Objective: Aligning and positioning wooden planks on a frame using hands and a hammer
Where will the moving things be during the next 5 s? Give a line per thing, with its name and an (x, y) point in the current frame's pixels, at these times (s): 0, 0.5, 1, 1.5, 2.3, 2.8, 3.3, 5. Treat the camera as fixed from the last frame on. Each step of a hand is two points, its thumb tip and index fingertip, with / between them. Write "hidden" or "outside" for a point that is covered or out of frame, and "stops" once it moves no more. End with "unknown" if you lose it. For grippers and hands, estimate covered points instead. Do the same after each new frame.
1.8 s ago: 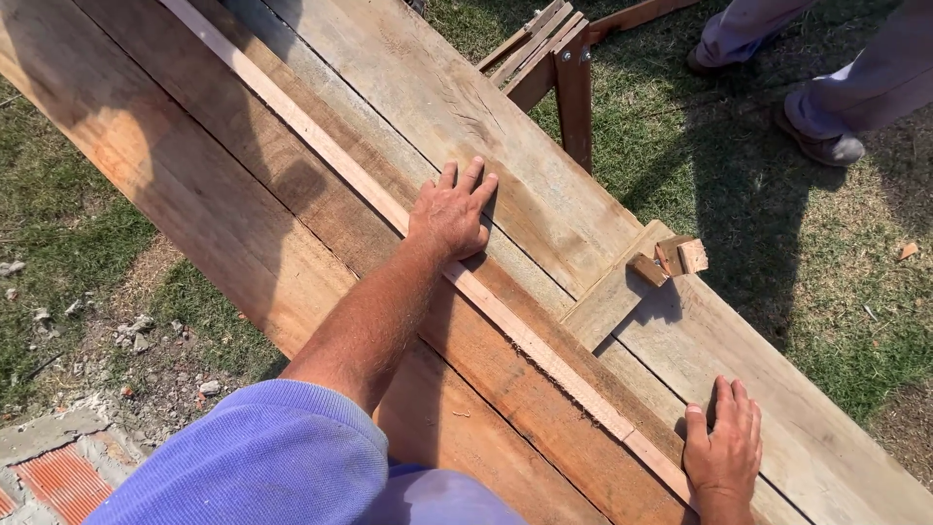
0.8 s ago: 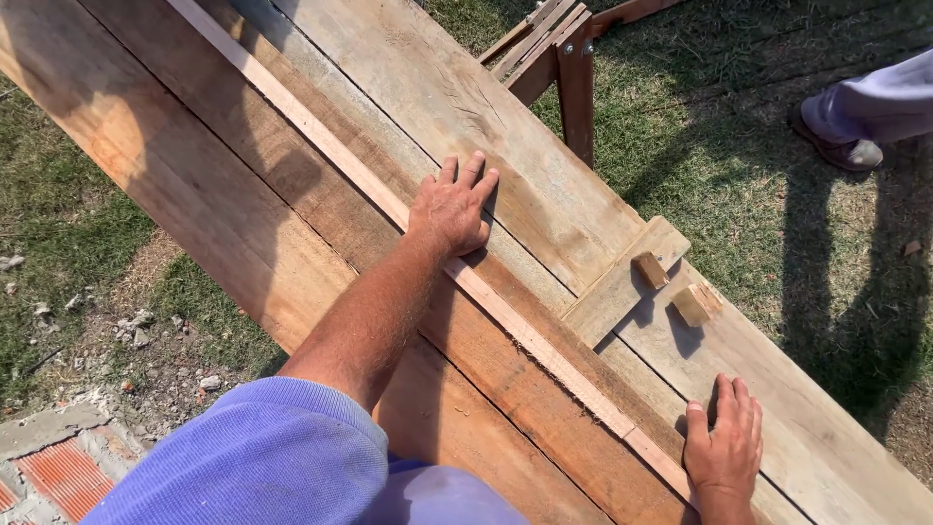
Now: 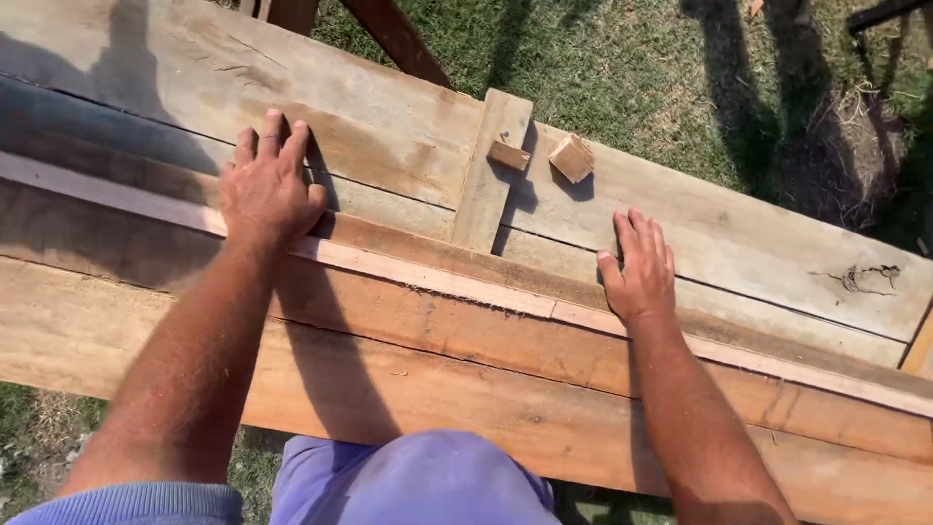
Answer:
small chunky wooden block: (571, 157) (571, 157) (571, 157) (571, 157) (521, 97) (509, 98) stops
right hand: (601, 253)/(617, 213) (601, 251)/(616, 211) (598, 228)/(612, 195) (513, 149)/(528, 133) (521, 129)/(535, 95) (536, 177)/(552, 145) (596, 473)/(568, 449) (584, 432)/(572, 421)

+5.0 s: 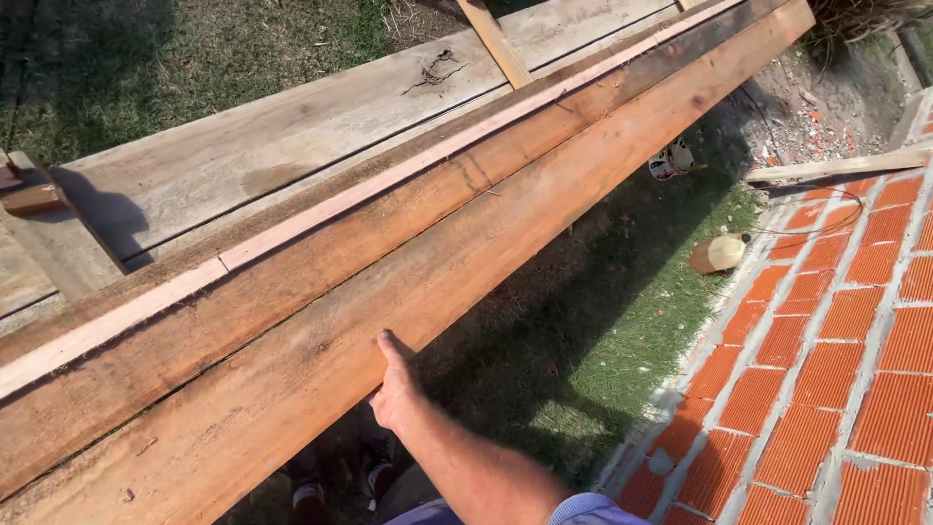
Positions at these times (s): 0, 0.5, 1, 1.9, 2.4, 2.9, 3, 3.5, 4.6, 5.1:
small chunky wooden block: (6, 172) (6, 172) (6, 172) (6, 172) (6, 172) (6, 172) (6, 172) outside (15, 163) (32, 172)
long reddish wooden plank panel: (219, 362) (219, 357) (195, 365) (195, 383) (234, 358) (244, 352) (241, 348) (229, 345) (223, 337) (223, 337)
right hand: (380, 323)/(384, 330) (378, 320)/(385, 326) (379, 321)/(389, 324) (383, 323)/(378, 331) (386, 320)/(387, 339) (386, 317)/(385, 332) (385, 318)/(385, 331) (388, 327)/(375, 341) (375, 319)/(362, 341) (375, 319)/(361, 339)

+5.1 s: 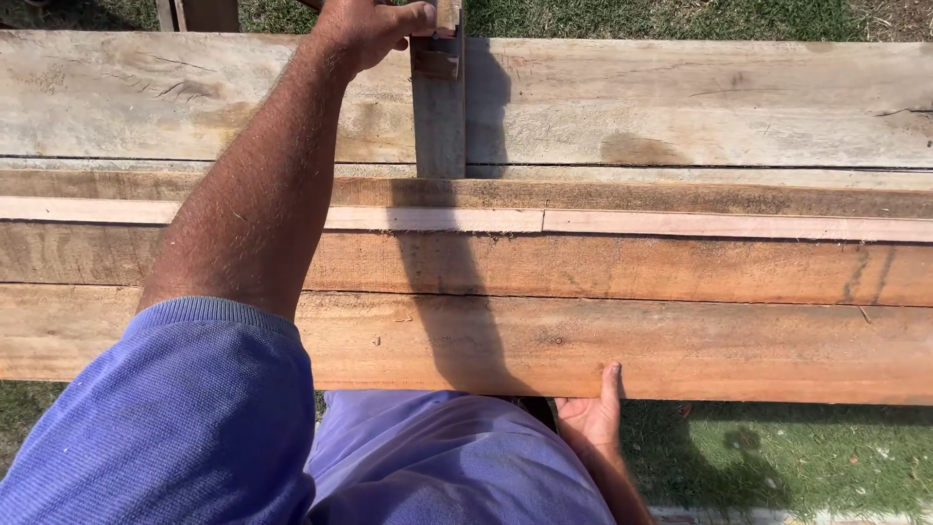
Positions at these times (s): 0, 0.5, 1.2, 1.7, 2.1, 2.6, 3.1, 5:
small chunky wooden block: (443, 16) (446, 16) (445, 16) (446, 7) (446, 6) (445, 5) (444, 9) (424, 0)
long reddish wooden plank panel: (493, 296) (496, 295) (494, 294) (499, 290) (503, 287) (500, 287) (499, 286) (478, 268)
left hand: (429, 17)/(414, 15) (434, 6)/(411, 17) (434, 13)/(437, 1) (439, 4)/outside unknown
right hand: (619, 366)/(584, 349) (620, 363)/(587, 352) (620, 366)/(596, 354) (618, 365)/(597, 354) (624, 361)/(593, 357) (623, 363)/(592, 359) (619, 362)/(590, 360) (593, 341)/(556, 353)

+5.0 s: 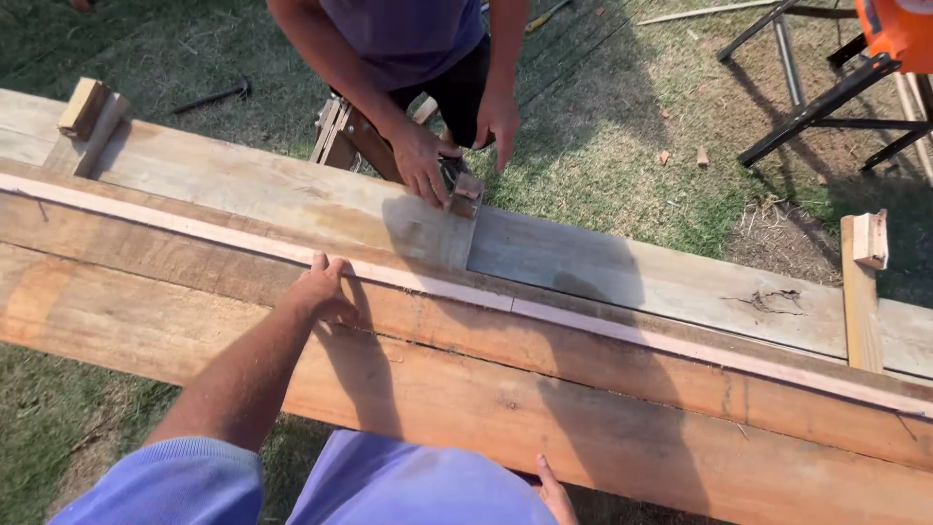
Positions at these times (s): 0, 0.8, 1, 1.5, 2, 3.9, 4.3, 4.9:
long reddish wooden plank panel: (459, 354) (457, 361) (458, 360) (460, 363) (461, 365) (488, 360) (451, 359) (459, 361)
left hand: (356, 324)/(348, 276) (353, 326)/(347, 276) (355, 326)/(346, 281) (380, 274)/(356, 245) (389, 246)/(368, 235) unknown
right hand: (541, 458)/(508, 473) (634, 471)/(611, 470) (639, 469)/(625, 470) (644, 471)/(643, 482) (645, 471)/(641, 482) (629, 459)/(623, 470) (634, 466)/(626, 485) (641, 469)/(636, 486)

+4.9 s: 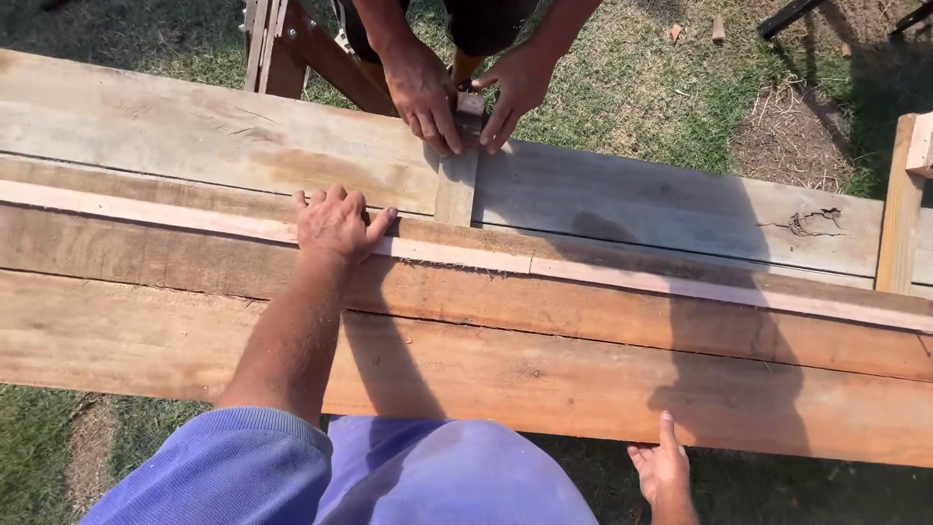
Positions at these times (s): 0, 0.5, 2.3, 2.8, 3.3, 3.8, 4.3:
left hand: (397, 212)/(360, 215) (395, 213)/(364, 176) unknown
right hand: (668, 413)/(658, 424) (665, 407)/(650, 411) (660, 405)/(650, 402) (718, 432)/(733, 445) (677, 319)/(719, 300) (629, 247)/(656, 224) (617, 246)/(634, 226)

